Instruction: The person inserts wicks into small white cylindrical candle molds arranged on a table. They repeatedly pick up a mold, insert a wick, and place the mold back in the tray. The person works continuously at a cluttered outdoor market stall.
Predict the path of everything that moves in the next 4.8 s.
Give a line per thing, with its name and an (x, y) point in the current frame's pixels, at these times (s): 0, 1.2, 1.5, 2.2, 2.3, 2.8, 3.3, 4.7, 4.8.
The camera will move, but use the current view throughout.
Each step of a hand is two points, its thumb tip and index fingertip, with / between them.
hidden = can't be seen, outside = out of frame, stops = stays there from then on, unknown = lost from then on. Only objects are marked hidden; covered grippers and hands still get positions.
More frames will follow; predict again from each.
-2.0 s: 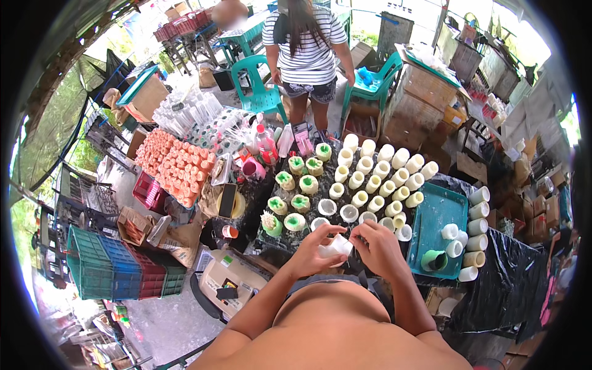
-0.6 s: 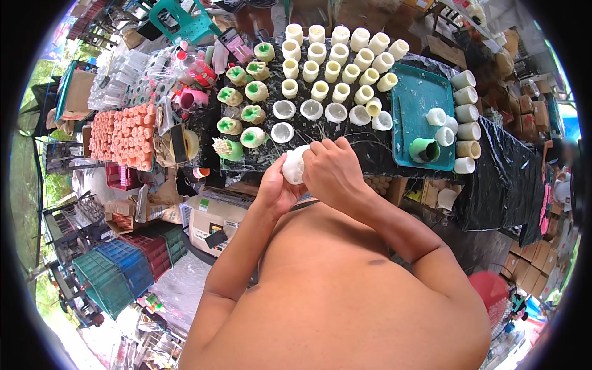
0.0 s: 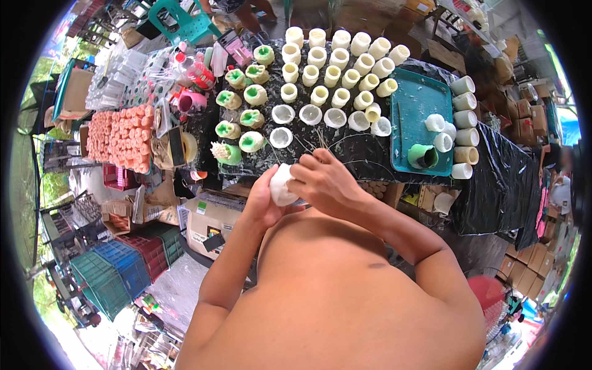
white silicone candle mold: (283, 185) (305, 191) (294, 185) (315, 187) (315, 189) (304, 185) (308, 190) (312, 194) (303, 186)
candle wick: hidden hidden (338, 139) (309, 179) (307, 185) (304, 167) (307, 163) (302, 167) (295, 173)
thin metal wicking needle: hidden (300, 219) (294, 207) hidden hidden hidden hidden hidden hidden
left hand: (274, 166)/(294, 168) (299, 166)/(314, 185) (284, 162)/(303, 178) (308, 161)/(318, 171) (304, 159)/(314, 176) (297, 171)/(303, 159) (302, 172)/(297, 165) (300, 173)/(299, 165) (295, 171)/(295, 164)
right hand: (302, 191)/(302, 189) (326, 151)/(330, 147) (338, 143)/(338, 134) (306, 185)/(304, 179) (304, 185)/(302, 181) (299, 163)/(306, 163) (300, 164)/(310, 162) (310, 181)/(314, 163) (296, 206)/(299, 153)

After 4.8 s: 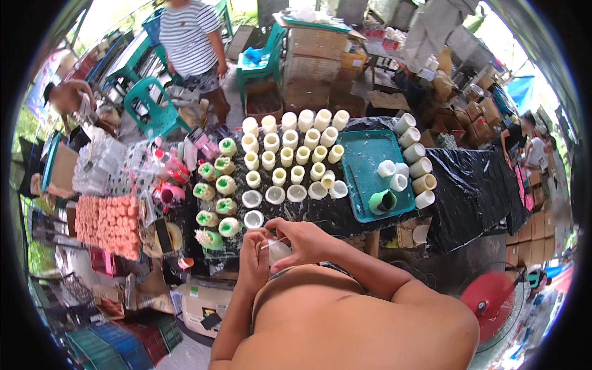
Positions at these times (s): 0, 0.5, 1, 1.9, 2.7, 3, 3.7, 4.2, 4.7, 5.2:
white silicone candle mold: (278, 253) (263, 252) (242, 242) (225, 260) (233, 261) (237, 259) (256, 250) (262, 246) (253, 254) (255, 253)
small flat black device: (211, 320) (211, 320) (211, 320) (211, 320) (211, 320) (196, 305) (207, 323) (225, 339) (225, 336) (229, 337)
cardboard sheet with labels: (205, 309) (205, 309) (205, 309) (213, 302) (216, 303) (206, 305) stops
left hand: (270, 243)/(269, 237) (216, 269)/(219, 257) (241, 339)/(243, 339) (227, 321)/(232, 327) (234, 327)/(236, 335) (206, 304)/(191, 307) (215, 317)/(199, 323) (232, 337)/(219, 341) (230, 334)/(219, 336) (236, 333)/(229, 338)
right hand: (276, 269)/(271, 228) (267, 262)/(256, 244) (249, 252)/(234, 232) (231, 271)/(222, 252) (238, 272)/(230, 252) (242, 271)/(234, 250) (258, 261)/(253, 242) (265, 257)/(258, 238) (256, 266)/(250, 246) (258, 267)/(254, 245)

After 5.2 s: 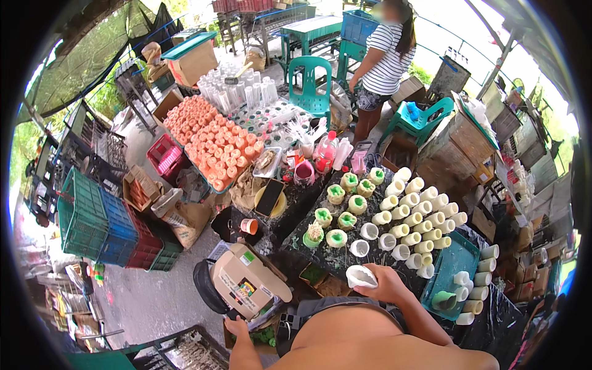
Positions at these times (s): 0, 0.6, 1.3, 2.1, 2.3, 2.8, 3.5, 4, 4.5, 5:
white silicone candle mold: (362, 277) (361, 276) (366, 275) (379, 273) (378, 272) (381, 271) (381, 271) (380, 273) (385, 283) (385, 286)
left hand: (238, 317)/(228, 316) (230, 290)/(218, 284) (376, 284)/(368, 254) (378, 259)/(379, 257) (378, 258)/(379, 257) (379, 260)/(380, 258) (379, 260)/(379, 258) (381, 263)/(382, 260) (380, 273)/(394, 257) (376, 276)/(396, 257)
right hand: (357, 290)/(363, 270) (357, 288)/(362, 269) (391, 277)/(390, 265) (409, 263)/(409, 264) (409, 263)/(410, 266) (409, 265)/(411, 269) (409, 267)/(412, 272) (404, 269)/(406, 273) (406, 267)/(408, 268) (401, 269)/(404, 270)

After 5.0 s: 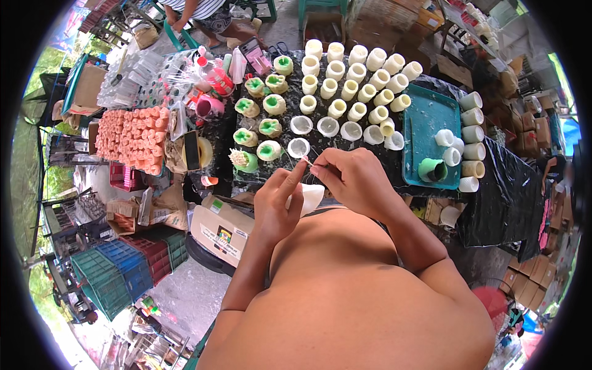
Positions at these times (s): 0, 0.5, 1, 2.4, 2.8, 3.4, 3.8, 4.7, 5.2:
white silicone candle mold: (310, 197) (315, 201) (316, 197) (295, 194) (283, 182) (280, 156) (279, 168) stops
candle wick: (309, 163) (309, 165) (313, 167) (274, 139) (247, 122) (232, 125) hidden hidden hidden
thin metal wicking needle: hidden hidden hidden hidden (306, 187) (313, 168) hidden hidden hidden
left hand: (297, 187)/(304, 157) (308, 178)/(308, 169) (306, 171)/(308, 163) (262, 153)/(267, 142) (241, 156)/(248, 144) (267, 182)/(265, 145) (270, 170)/(281, 146) (266, 165)/(274, 149) (288, 174)/(271, 149)
right hand: (316, 171)/(324, 170) (314, 175)/(321, 177) (322, 178)/(326, 176) (357, 136)/(309, 137) (304, 195)/(306, 190) (303, 175)/(305, 177) (299, 185)/(300, 188) (296, 186)/(293, 184) (297, 183)/(291, 181)

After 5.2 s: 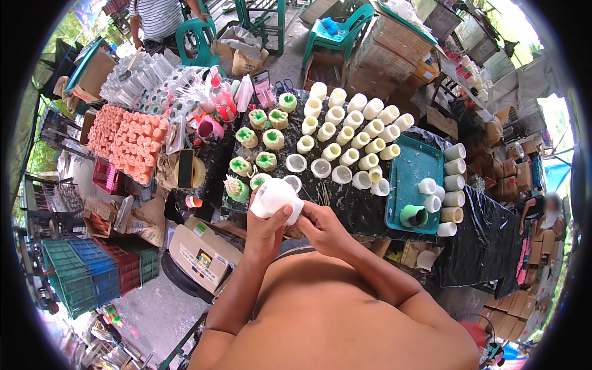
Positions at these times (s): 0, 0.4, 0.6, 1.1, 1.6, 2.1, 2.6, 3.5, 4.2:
white silicone candle mold: (277, 201) (276, 201) (278, 191) (275, 185) (276, 194) (273, 204) (259, 209) (260, 208) (293, 200)
candle wick: hidden hidden hidden (244, 171) (215, 174) (225, 187) (228, 209) hidden (257, 169)
thin metal wicking needle: hidden hidden hidden (303, 205) (303, 211) (295, 221) hidden hidden hidden
left hand: (289, 207)/(273, 181) (296, 215)/(274, 183) (297, 205)/(274, 173) (295, 198)/(271, 169) (242, 180)/(261, 172) (244, 184)/(258, 182) (244, 200)/(252, 193) (232, 196)/(250, 192) (268, 177)/(280, 180)
right hand: (295, 217)/(288, 214) (295, 216)/(285, 210) (296, 211)/(291, 212) (304, 213)/(320, 224) (300, 221)/(313, 230) (298, 224)/(308, 232) (312, 92)/(310, 90) (294, 235)/(282, 223) (313, 212)/(312, 212)

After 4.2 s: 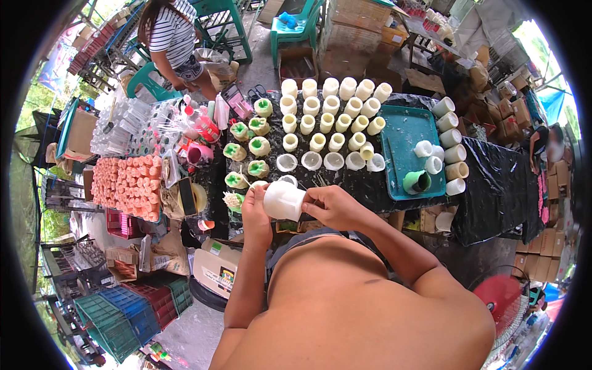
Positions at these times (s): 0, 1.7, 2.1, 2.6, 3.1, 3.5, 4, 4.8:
white silicone candle mold: (284, 200) (296, 208) (300, 203) (288, 195) (265, 182) (262, 174) (267, 172) (236, 171)
candle wick: (244, 180) (244, 178) (264, 184) (279, 166) (234, 162) (235, 152) hidden hidden
thin metal wicking needle: hidden hidden hidden hidden (306, 199) (304, 198) (307, 203) (350, 193)
left hand: (256, 185)/(270, 184) (268, 201)/(267, 203) (285, 232)/(266, 188) (307, 196)/(283, 170) (273, 176)/(257, 155) (251, 164)/(248, 146) (246, 163)/(250, 154) (218, 162)/(228, 154)
right hand: (305, 207)/(305, 206) (320, 204)/(314, 207) (322, 199)/(318, 203) (312, 202)/(298, 191) (314, 205)/(308, 207) (319, 209)/(316, 210) (324, 214)/(321, 213) (363, 203)/(360, 205)

